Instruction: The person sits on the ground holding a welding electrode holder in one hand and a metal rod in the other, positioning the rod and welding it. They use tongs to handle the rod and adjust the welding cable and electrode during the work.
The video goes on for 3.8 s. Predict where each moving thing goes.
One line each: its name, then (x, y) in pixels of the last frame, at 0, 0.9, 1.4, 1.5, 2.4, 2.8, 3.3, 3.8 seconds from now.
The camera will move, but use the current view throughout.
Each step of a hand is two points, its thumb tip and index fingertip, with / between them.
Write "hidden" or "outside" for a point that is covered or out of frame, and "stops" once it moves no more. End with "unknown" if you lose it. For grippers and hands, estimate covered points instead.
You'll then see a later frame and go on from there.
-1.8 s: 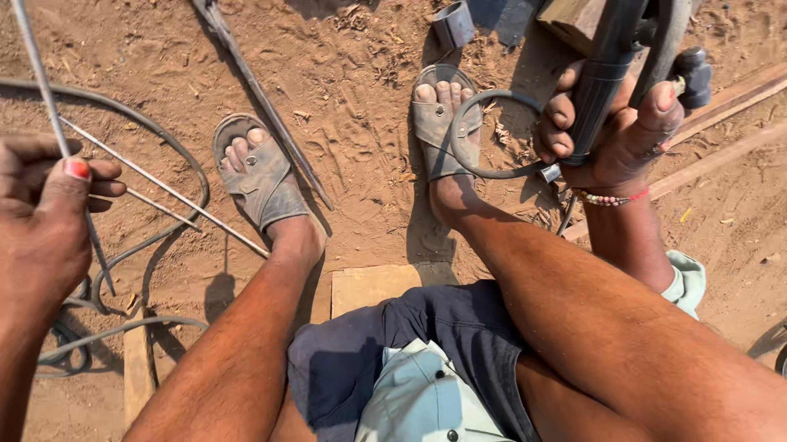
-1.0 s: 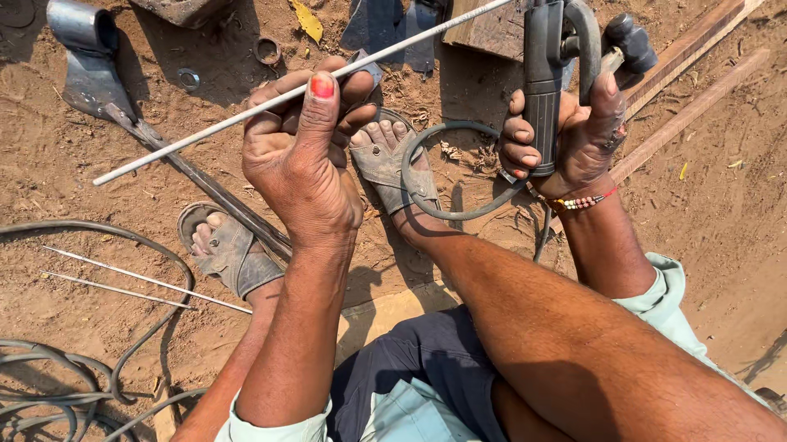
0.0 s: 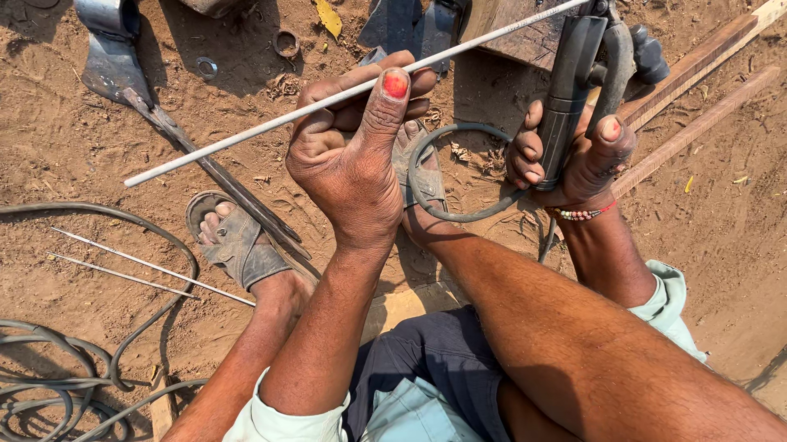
black welding electrode holder: (571, 80) (550, 89) (539, 111) (537, 109) (538, 111) (539, 108) (576, 124) (570, 101)
long grey welding rod: (357, 90) (346, 82) (349, 120) (349, 121) (346, 111) (357, 112) outside outside
steel axe head with round socket: (112, 49) (112, 49) (112, 49) (112, 49) (112, 49) (112, 49) (132, 40) (141, 36)
left hand: (395, 86)/(382, 77) (365, 82)/(353, 65) (408, 110)/(399, 101) (406, 112)/(398, 103) (398, 104)/(387, 97) (404, 107)/(394, 97) (281, 167)/(263, 176) (270, 182)/(261, 188)
right hand: (616, 125)/(536, 127) (590, 130)/(523, 127) (544, 150)/(514, 140) (539, 153)/(520, 135) (525, 158)/(514, 144) (525, 156)/(514, 140) (562, 91)/(562, 99) (583, 70)/(569, 83)

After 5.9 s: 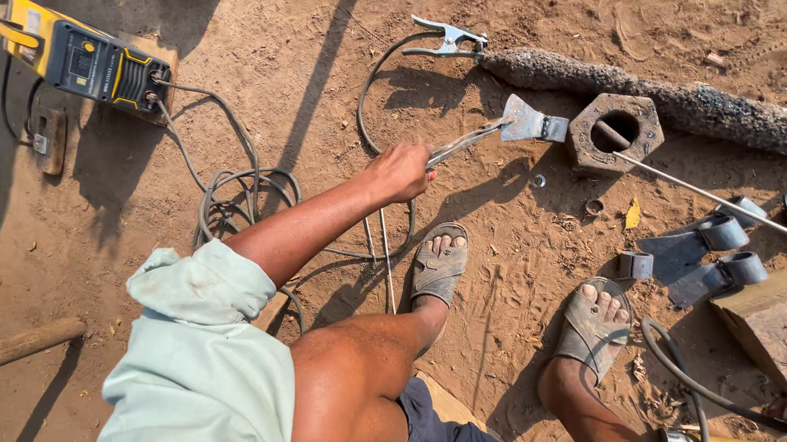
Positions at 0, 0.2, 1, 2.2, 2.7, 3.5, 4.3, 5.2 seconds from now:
black welding electrode holder: hidden hidden outside (727, 322) (721, 314) (714, 308) (704, 296) (696, 293)
long metal tongs: (453, 147) (463, 161) (492, 195) (527, 177) hidden hidden hidden hidden
steel axe head with round socket: (532, 123) (555, 129) (554, 150) hidden hidden hidden hidden hidden
left hand: (432, 173)/(418, 170) (445, 192)/(426, 189) (493, 224)/(479, 195) (502, 221)/(498, 170) (510, 213)/(501, 180) (526, 222)/(510, 175) (526, 224)/(513, 166) (517, 230)/(514, 178)

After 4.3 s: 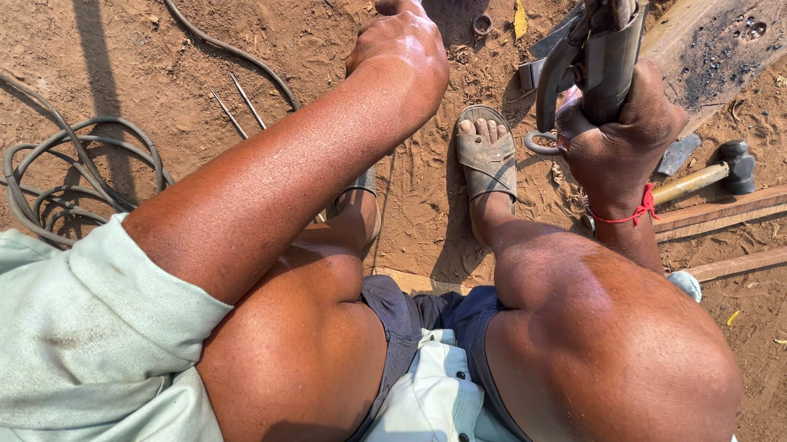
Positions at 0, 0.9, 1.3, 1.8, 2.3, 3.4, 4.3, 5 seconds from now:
black welding electrode holder: (607, 59) (600, 61) (597, 62) (596, 63) (595, 64) (590, 67) stops
left hand: (422, 66)/outside (414, 77)/(390, 14) (403, 86)/(390, 15) (401, 86)/(394, 15) (413, 70)/(387, 4) (416, 63)/(384, 8) (416, 60)/(385, 17) (416, 60)/(396, 45)
right hand: (578, 96)/(597, 92) (576, 105)/(594, 102) (577, 107)/(592, 105) (578, 108)/(594, 108) (574, 106)/(589, 107) stops

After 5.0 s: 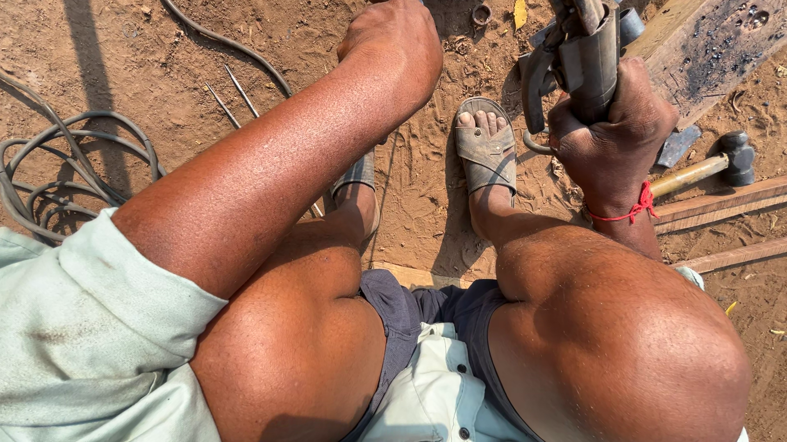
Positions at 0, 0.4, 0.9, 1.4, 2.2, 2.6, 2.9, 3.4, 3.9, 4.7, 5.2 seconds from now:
black welding electrode holder: (589, 60) (588, 61) (587, 61) (587, 63) (589, 63) (587, 62) (587, 62) (586, 62) (586, 63) (608, 77) (597, 73)
left hand: (415, 51)/(394, 36) (412, 49)/(392, 38) (412, 59)/(390, 39) (393, 80)/(388, 43) (407, 58)/(386, 32) (397, 74)/(387, 39) (401, 72)/(387, 39) (399, 72)/(387, 35) (404, 64)/(391, 37) (407, 74)/(411, 78) (406, 74)/(409, 78)

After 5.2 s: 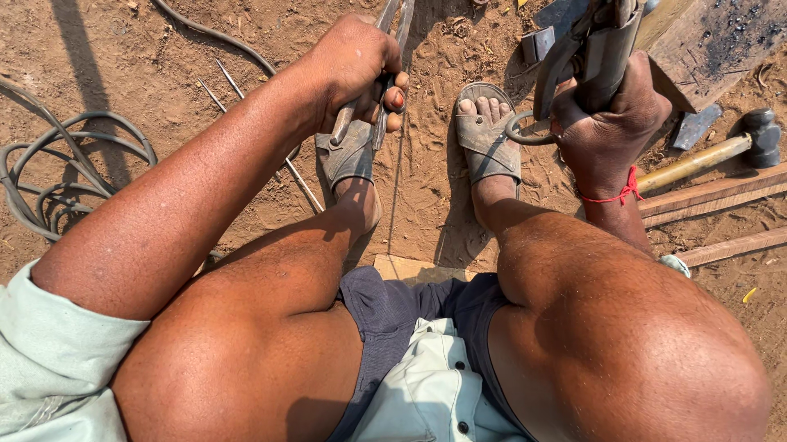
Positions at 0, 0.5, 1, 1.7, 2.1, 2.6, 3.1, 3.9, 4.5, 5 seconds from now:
black welding electrode holder: (604, 55) (602, 57) (600, 58) (650, 66) (664, 74) (631, 62) (624, 61) (622, 62) (623, 63) (677, 77)
long metal tongs: (386, 52) (385, 52) (383, 52) (366, 26) (339, 37) (343, 32) (344, 32) (346, 32) (346, 32) (357, 47)
left hand: (397, 64)/(402, 68) (395, 65)/(400, 61) (394, 66)/(398, 66) (364, 48)/(357, 32) (313, 72)/(295, 22) (300, 53)/(295, 15) (300, 55)/(293, 16) (302, 60)/(291, 14) (304, 64)/(290, 13) (352, 78)/(329, 80)
right hand: (577, 90)/(592, 84) (574, 88)/(590, 82) (573, 91)/(590, 87) (607, 95)/(628, 73) (622, 102)/(638, 90) (601, 99)/(617, 84) (594, 92)/(609, 81) (593, 91)/(607, 87) (594, 93)/(609, 87) (624, 91)/(640, 81)

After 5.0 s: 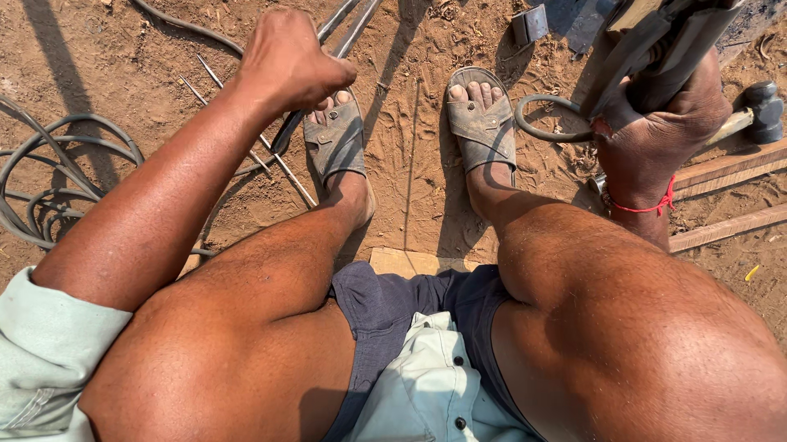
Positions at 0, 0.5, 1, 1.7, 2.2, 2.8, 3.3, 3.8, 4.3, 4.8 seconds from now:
black welding electrode holder: (674, 52) (678, 54) (643, 44) (593, 31) (595, 31) (592, 31) (590, 30) (587, 31) stops
long metal tongs: (341, 34) (333, 26) (323, 14) outside outside (345, 2) stops
left hand: (337, 68)/(313, 71) (324, 68)/(321, 50) (310, 49)/(314, 21) (353, 22)/(323, 12) (350, 32)/(317, 16) (348, 37)/(320, 38) (346, 33)/(319, 40) (346, 30)/(319, 33) (345, 37)/(319, 33) (345, 37)/(319, 30)
right hand: (619, 68)/(635, 57) (614, 74)/(632, 61) (594, 70)/(617, 54) (571, 60)/(588, 52) (568, 57)/(585, 47) (573, 57)/(587, 51) (568, 55)/(584, 55) (564, 53)/(582, 54) (567, 58)/(580, 53) (560, 58)/(578, 53)

